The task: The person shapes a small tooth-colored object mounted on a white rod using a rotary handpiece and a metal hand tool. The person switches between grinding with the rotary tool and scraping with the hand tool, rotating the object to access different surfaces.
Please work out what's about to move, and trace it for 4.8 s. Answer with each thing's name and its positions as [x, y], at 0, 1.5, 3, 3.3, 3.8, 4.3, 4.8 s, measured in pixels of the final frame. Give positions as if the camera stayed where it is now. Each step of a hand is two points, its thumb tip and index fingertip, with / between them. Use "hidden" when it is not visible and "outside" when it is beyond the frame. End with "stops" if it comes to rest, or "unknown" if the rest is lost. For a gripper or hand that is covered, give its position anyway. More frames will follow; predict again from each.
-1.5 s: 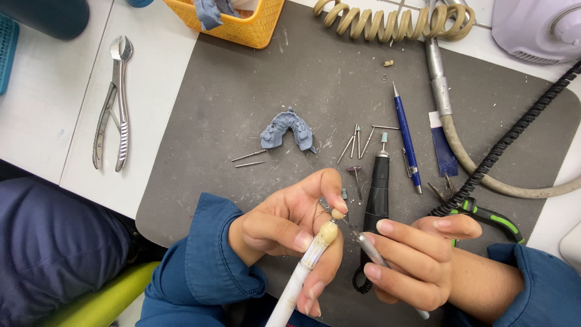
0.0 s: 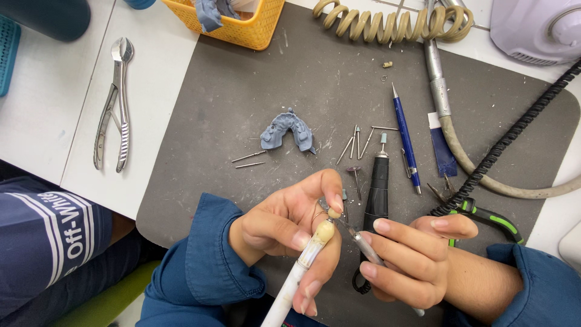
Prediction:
white rod with yellowish tip: [296, 275] [298, 261] [295, 264] [295, 264] [298, 264] [310, 258] [307, 260]
small tooth-colored crown: [334, 213] [351, 215] hidden hidden hidden [350, 203] [352, 202]
metal craft knife: [378, 262] [390, 266] [382, 266] [383, 266] [384, 266] [386, 263] [389, 261]
left hand: [304, 235]/[335, 205] [333, 246]/[349, 209] [334, 243]/[345, 203] [335, 242]/[342, 206] [334, 237]/[340, 206] [330, 222]/[343, 199] [328, 209]/[345, 198]
right hand: [377, 281]/[372, 267] [379, 263]/[391, 277] [372, 272]/[369, 267] [374, 272]/[369, 266] [380, 275]/[371, 268] [378, 269]/[371, 263] [386, 270]/[377, 264]

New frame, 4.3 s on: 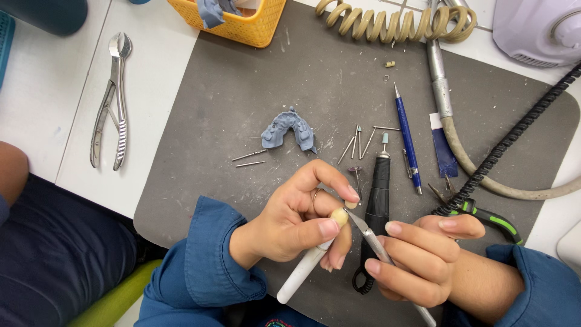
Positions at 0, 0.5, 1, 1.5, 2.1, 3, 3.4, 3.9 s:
white rod with yellowish tip: [310, 258] [307, 260] [308, 258] [313, 158] [341, 163] [309, 218] stops
small tooth-colored crown: [351, 203] [353, 202] [351, 197] [299, 108] [322, 120] [294, 104] [302, 105] [311, 107]
metal craft knife: [388, 263] [390, 261] [387, 258] [360, 200] [339, 218] stops
black rotary handpiece: [379, 198] [379, 198] [379, 198] [379, 198] [379, 198] [379, 198] [387, 218] [385, 211]
left hand: [331, 222]/[344, 199] [329, 209]/[346, 198] [327, 203]/[348, 193] [300, 124]/[311, 103] [320, 136]/[330, 122] [287, 110]/[301, 94] [293, 105]/[303, 92] [305, 110]/[316, 96]
right hand: [379, 270]/[371, 264] [386, 271]/[377, 264] [384, 271]/[375, 260] [363, 195]/[348, 171] [347, 191]/[357, 185] [359, 189]/[370, 164] [377, 185]/[370, 173] [392, 180]/[366, 168]

